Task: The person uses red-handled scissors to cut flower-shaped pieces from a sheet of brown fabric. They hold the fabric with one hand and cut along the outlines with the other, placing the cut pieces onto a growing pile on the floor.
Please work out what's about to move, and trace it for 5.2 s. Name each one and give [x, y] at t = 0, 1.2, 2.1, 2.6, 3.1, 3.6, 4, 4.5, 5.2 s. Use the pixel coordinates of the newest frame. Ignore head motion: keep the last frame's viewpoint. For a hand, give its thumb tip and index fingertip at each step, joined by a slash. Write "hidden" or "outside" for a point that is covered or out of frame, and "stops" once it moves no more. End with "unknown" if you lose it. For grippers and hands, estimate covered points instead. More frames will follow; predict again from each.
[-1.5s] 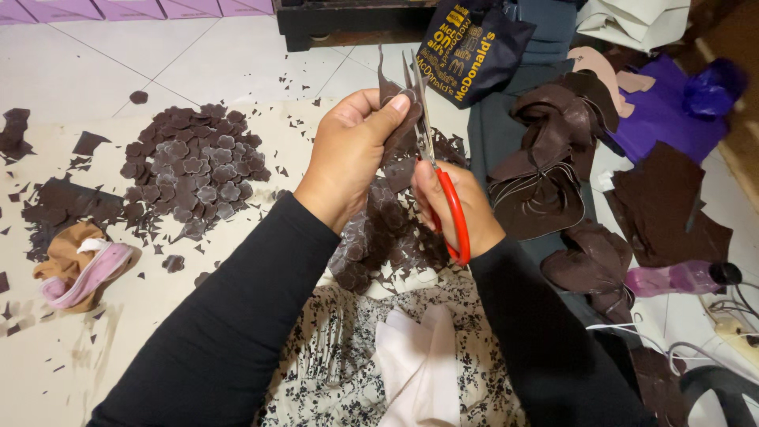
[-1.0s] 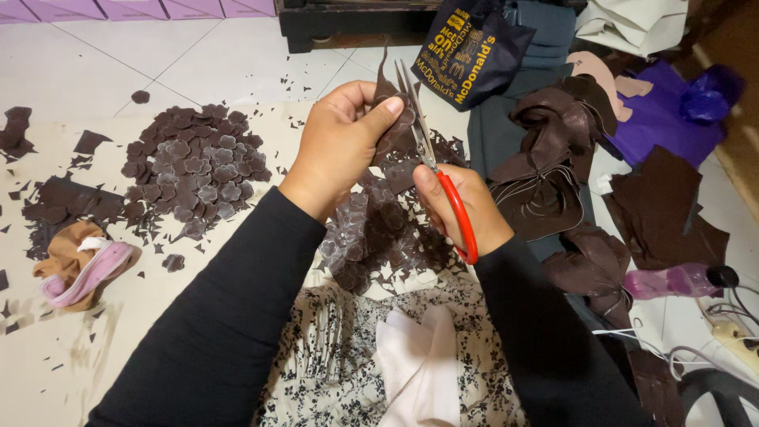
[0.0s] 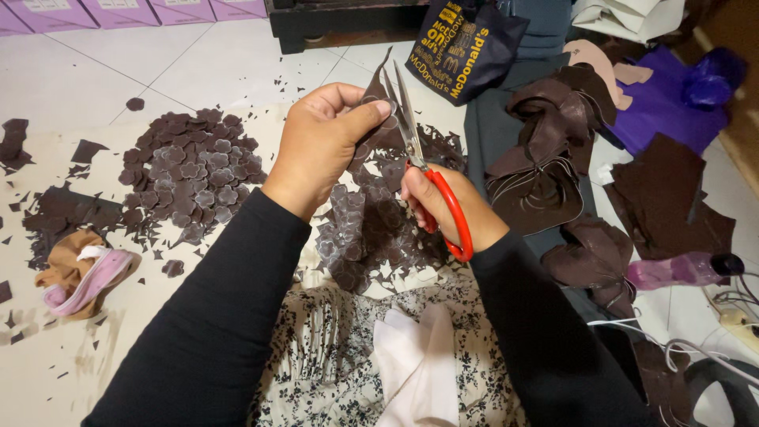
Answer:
red-handled scissors: [419, 161] [463, 128] [458, 130] [445, 127] [440, 119] [460, 118] [459, 113] [439, 132] [418, 152]
brown fabric piece with flower outlines: [377, 114] [399, 157] [404, 128] [420, 133] [411, 125] [438, 144] [404, 108] [350, 82] [329, 66]
left hand: [381, 106]/[379, 106] [407, 158]/[397, 116] [405, 135]/[416, 135] [437, 150]/[448, 150] [438, 142]/[446, 137] [473, 220]/[453, 114] [400, 117]/[419, 115] [357, 84]/[358, 76] [355, 72]/[348, 61]
right hand: [414, 172]/[408, 201] [442, 143]/[426, 162] [426, 152]/[442, 145] [431, 169]/[436, 149] [436, 165]/[429, 142] [436, 159]/[443, 132] [445, 149]/[448, 129] [418, 169]/[416, 146] [419, 175]/[401, 179]

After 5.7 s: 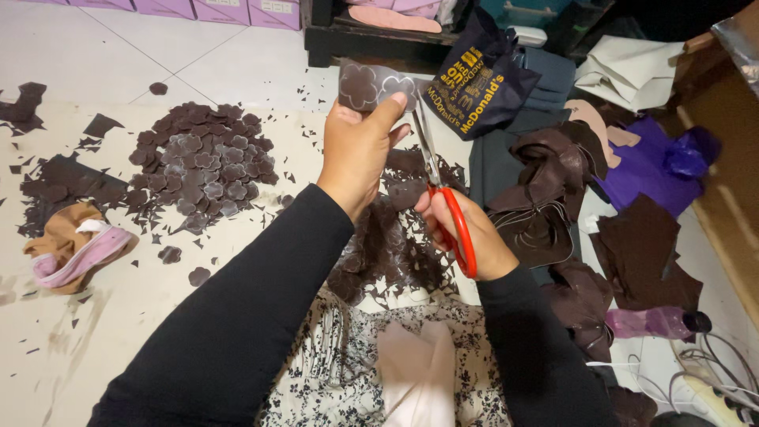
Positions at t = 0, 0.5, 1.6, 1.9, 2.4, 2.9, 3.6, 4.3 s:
brown fabric piece with flower outlines: [376, 89] [401, 99] [399, 97] [398, 97] [400, 98] [402, 99] [406, 105] [409, 118]
left hand: [400, 96]/[394, 87] [425, 115]/[418, 100] [425, 114]/[419, 102] [425, 115]/[418, 101] [426, 117]/[422, 108] [424, 118]/[424, 108] [426, 129]/[422, 109] [431, 133]/[429, 123]
right hand: [439, 196]/[423, 209] [452, 191]/[432, 207] [452, 189]/[436, 217] [451, 188]/[437, 218] [449, 190]/[429, 206] [454, 187]/[425, 201] [450, 190]/[430, 214] [453, 189]/[429, 209]

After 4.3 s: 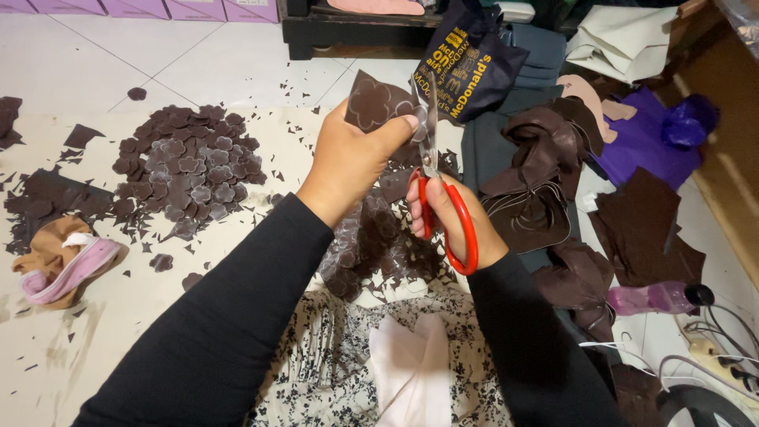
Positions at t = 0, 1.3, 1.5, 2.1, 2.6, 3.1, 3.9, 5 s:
left hand: [408, 122]/[405, 111] [415, 122]/[411, 116] [414, 123]/[411, 111] [407, 126]/[408, 94] [408, 125]/[409, 117] [406, 128]/[407, 120] stops
right hand: [435, 178]/[413, 200] [435, 172]/[418, 194] [433, 173]/[417, 194] [426, 176]/[415, 194] [424, 176]/[415, 196] [416, 180]/[414, 196] [407, 185]/[410, 197] [403, 186]/[408, 198]

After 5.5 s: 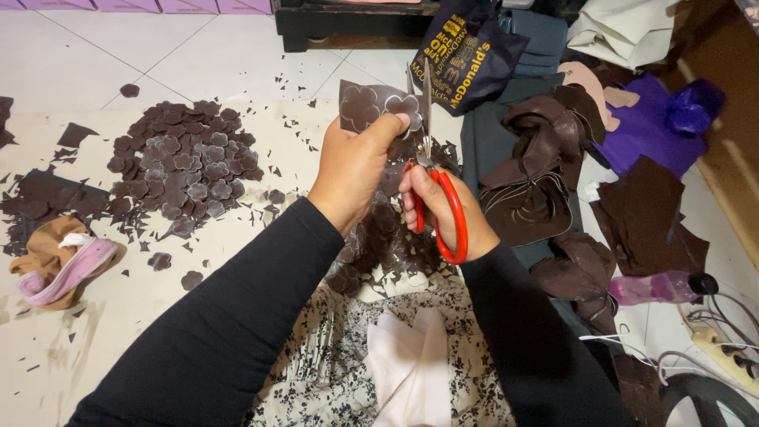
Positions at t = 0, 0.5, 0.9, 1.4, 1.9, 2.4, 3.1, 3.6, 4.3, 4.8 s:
brown fabric piece with flower outlines: [378, 109] [377, 109] [376, 108] [376, 108] [376, 107] [372, 109] [359, 96] [362, 97] [356, 97] [371, 97]
left hand: [399, 117]/[404, 112] [401, 113]/[405, 108] [400, 113]/[404, 109] [400, 115]/[404, 114] [400, 110]/[403, 108] [395, 111]/[399, 111] [385, 106]/[387, 101] [396, 104]/[396, 113] [389, 108]/[391, 116] [400, 111]/[406, 112]
right hand: [421, 171]/[406, 191] [424, 167]/[410, 193] [426, 167]/[412, 195] [428, 172]/[405, 195] [426, 168]/[409, 199] [424, 171]/[409, 201] [416, 173]/[415, 210] [418, 179]/[414, 205] [409, 177]/[423, 210] [418, 171]/[425, 203]

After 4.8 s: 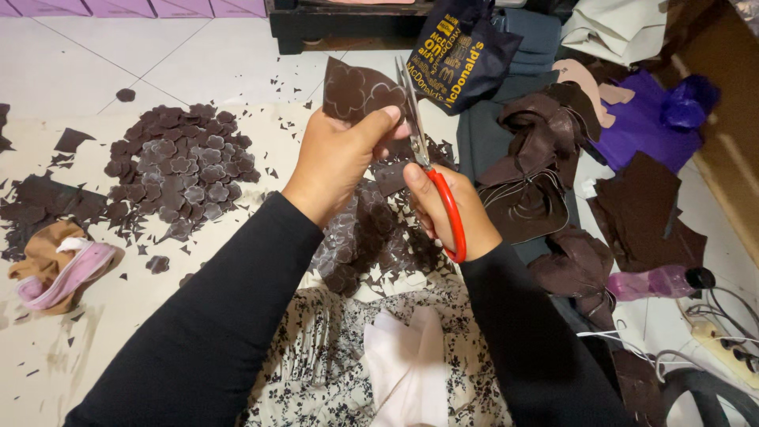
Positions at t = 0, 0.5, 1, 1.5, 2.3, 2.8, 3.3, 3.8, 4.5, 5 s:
red-handled scissors: [422, 159] [410, 164] [407, 165] [404, 165] [402, 164] [402, 167] stops
brown fabric piece with flower outlines: [363, 96] [351, 88] [353, 94] [348, 89] [366, 77] [373, 81] stops
left hand: [391, 110]/[398, 111] [381, 105]/[386, 109] [383, 113]/[390, 122] [380, 109]/[389, 118] [376, 104]/[380, 96] [376, 110]/[382, 85] [376, 112]/[382, 83] [371, 113]/[381, 79] [377, 111]/[380, 84] [374, 117]/[378, 83]
right hand: [411, 169]/[419, 201] [403, 171]/[410, 205] [400, 172]/[403, 204] [398, 171]/[402, 208] [398, 176]/[395, 205] [401, 178]/[396, 207] [398, 180]/[397, 209] stops

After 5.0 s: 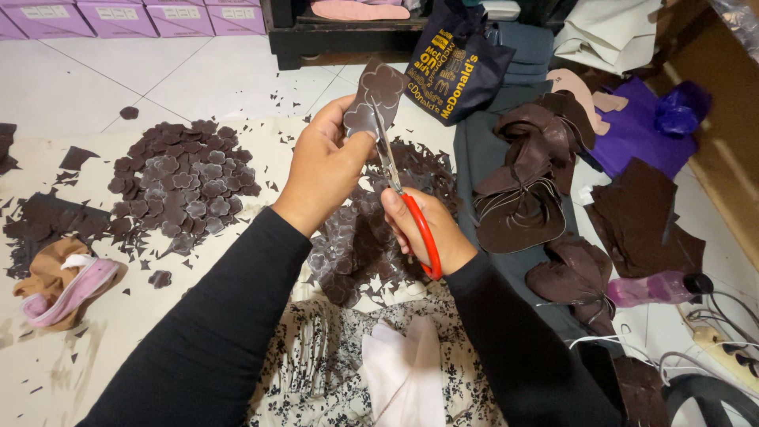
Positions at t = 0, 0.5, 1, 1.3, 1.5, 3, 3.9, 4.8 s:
right hand: [389, 194]/[392, 224] [381, 197]/[392, 222] [375, 202]/[390, 224] [377, 202]/[389, 223] [377, 201]/[390, 223] [382, 203]/[386, 220] stops

